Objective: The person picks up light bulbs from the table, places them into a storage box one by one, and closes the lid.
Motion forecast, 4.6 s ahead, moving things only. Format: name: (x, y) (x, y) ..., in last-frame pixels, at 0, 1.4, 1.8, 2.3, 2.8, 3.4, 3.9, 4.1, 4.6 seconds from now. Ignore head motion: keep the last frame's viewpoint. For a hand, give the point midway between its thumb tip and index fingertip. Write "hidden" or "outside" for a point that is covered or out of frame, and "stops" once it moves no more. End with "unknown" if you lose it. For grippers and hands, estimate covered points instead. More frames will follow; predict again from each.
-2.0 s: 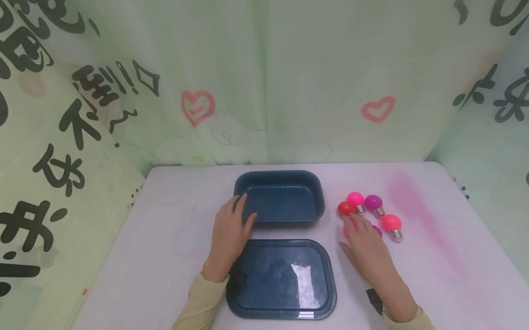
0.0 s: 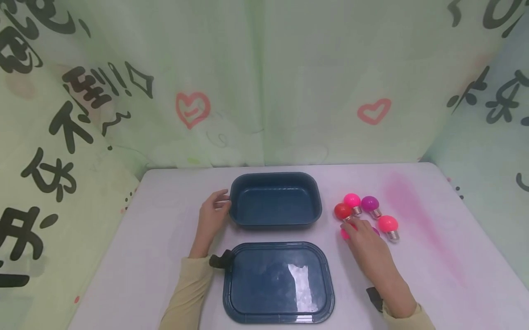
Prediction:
pink light bulb: (347, 234) (347, 232) (343, 226) (337, 217) (332, 210) (319, 201) (305, 198) (300, 197) (286, 197)
right hand: (349, 235) (349, 232) (346, 228) (342, 219) (336, 213) (323, 204) (309, 198) (305, 197) (292, 197)

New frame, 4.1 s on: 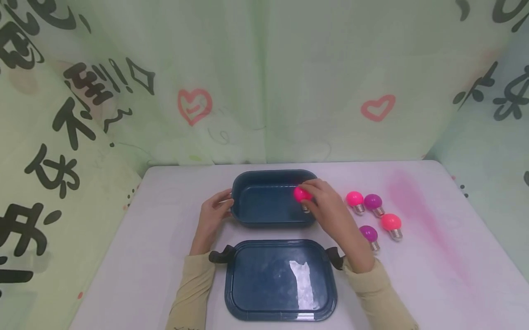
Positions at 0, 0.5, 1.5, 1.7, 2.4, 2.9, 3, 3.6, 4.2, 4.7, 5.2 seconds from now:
pink light bulb: (302, 195) (288, 195) (269, 199) (266, 200) (258, 203) stops
right hand: (307, 195) (294, 194) (274, 196) (272, 197) (264, 200) (261, 200) (261, 200) (264, 200) (275, 199) (289, 200) (300, 202)

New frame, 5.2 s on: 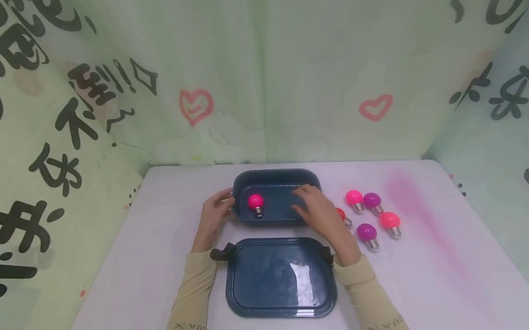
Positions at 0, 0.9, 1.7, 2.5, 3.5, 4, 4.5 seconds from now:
red light bulb: (341, 215) hidden (336, 215) (335, 214) (328, 199) (315, 196) (297, 195)
right hand: (300, 201) (324, 204) (336, 212) (338, 215) (331, 200) (318, 197) (302, 196)

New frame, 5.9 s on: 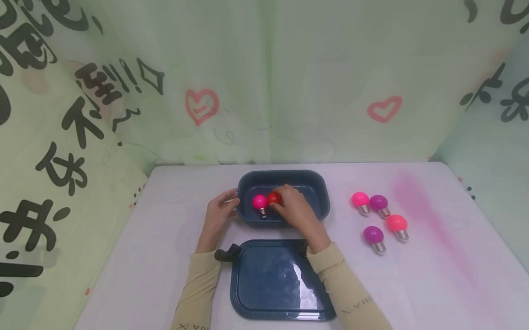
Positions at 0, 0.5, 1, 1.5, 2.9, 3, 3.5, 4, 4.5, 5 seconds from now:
right hand: (279, 199) (276, 201) (276, 199) (280, 197) (319, 194) (321, 193) (334, 193) (344, 193) (353, 195) unknown

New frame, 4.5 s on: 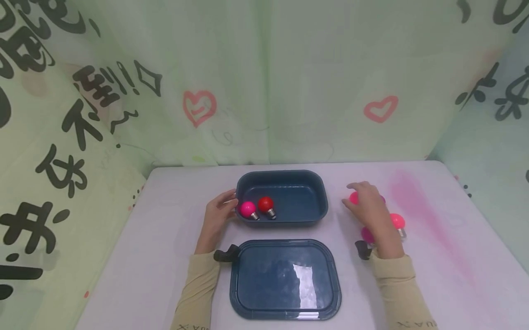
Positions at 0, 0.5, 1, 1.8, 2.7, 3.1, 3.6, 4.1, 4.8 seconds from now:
pink light bulb: (355, 199) (355, 198) (355, 198) (351, 201) (348, 199) (344, 195) (337, 192) (327, 191) (313, 193)

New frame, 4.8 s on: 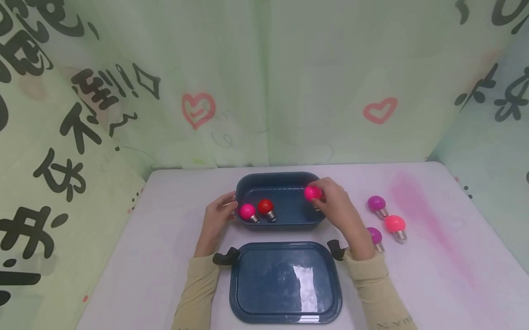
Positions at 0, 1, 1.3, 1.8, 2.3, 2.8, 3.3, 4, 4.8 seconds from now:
pink light bulb: (312, 195) (291, 204) (287, 207) (285, 207) (279, 209) stops
right hand: (318, 193) (297, 201) (293, 203) (289, 204) (292, 202) (301, 201) (315, 206) (338, 215) (358, 224)

